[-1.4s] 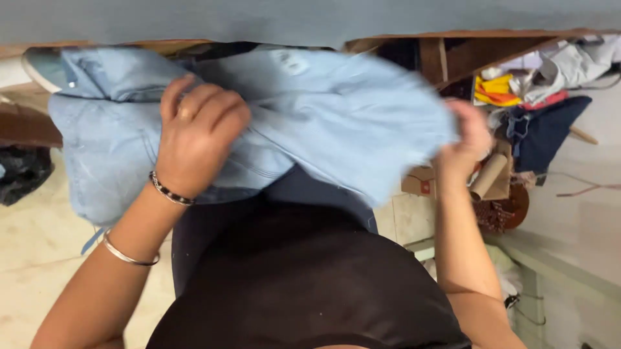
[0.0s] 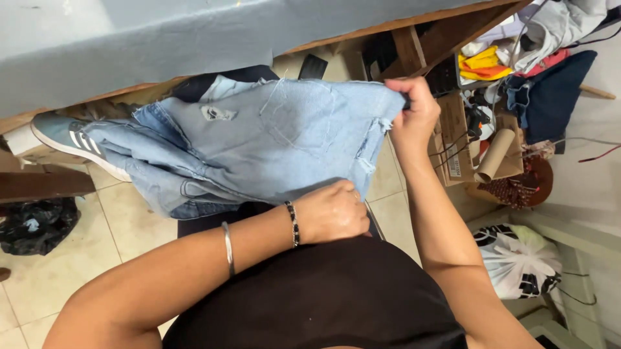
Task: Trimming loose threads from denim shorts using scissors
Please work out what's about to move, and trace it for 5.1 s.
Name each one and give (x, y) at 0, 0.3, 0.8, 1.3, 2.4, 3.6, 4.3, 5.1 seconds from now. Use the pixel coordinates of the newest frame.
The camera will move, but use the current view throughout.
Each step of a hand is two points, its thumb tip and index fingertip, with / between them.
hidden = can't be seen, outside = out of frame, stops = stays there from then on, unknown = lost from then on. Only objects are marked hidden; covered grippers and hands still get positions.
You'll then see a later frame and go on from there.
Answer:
light blue denim shorts: (257, 145) (251, 145) (196, 171) (138, 212) (185, 176) (179, 162) (170, 157) (193, 158)
left hand: (366, 227)/(356, 223) (345, 227)/(337, 215) (300, 211)/(298, 189) (176, 222)/(163, 207) (241, 166)/(237, 161) (231, 164)/(229, 166) (223, 155)/(230, 142) (263, 156)/(266, 160)
right hand: (380, 90)/(388, 86) (380, 92)/(388, 87) (301, 149)/(303, 138) (249, 213)/(251, 217) (274, 214)/(263, 202) (253, 179)/(269, 183) (272, 152)/(268, 144) (286, 142)/(272, 137)

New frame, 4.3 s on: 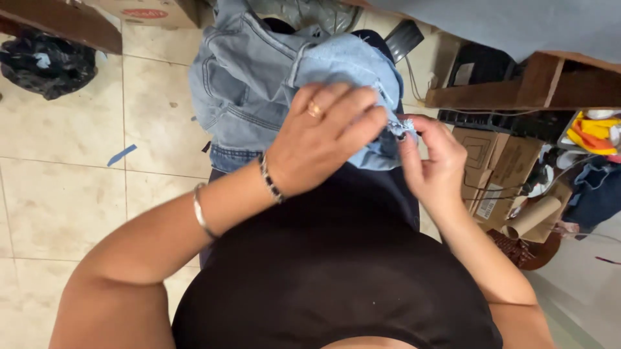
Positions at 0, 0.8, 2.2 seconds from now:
light blue denim shorts: (291, 87) (306, 96) (325, 112)
left hand: (369, 122)/(386, 111) (384, 133)/(381, 138) (404, 175)/(409, 168)
right hand: (402, 136)/(402, 125) (420, 132)/(407, 118) (439, 153)/(441, 148)

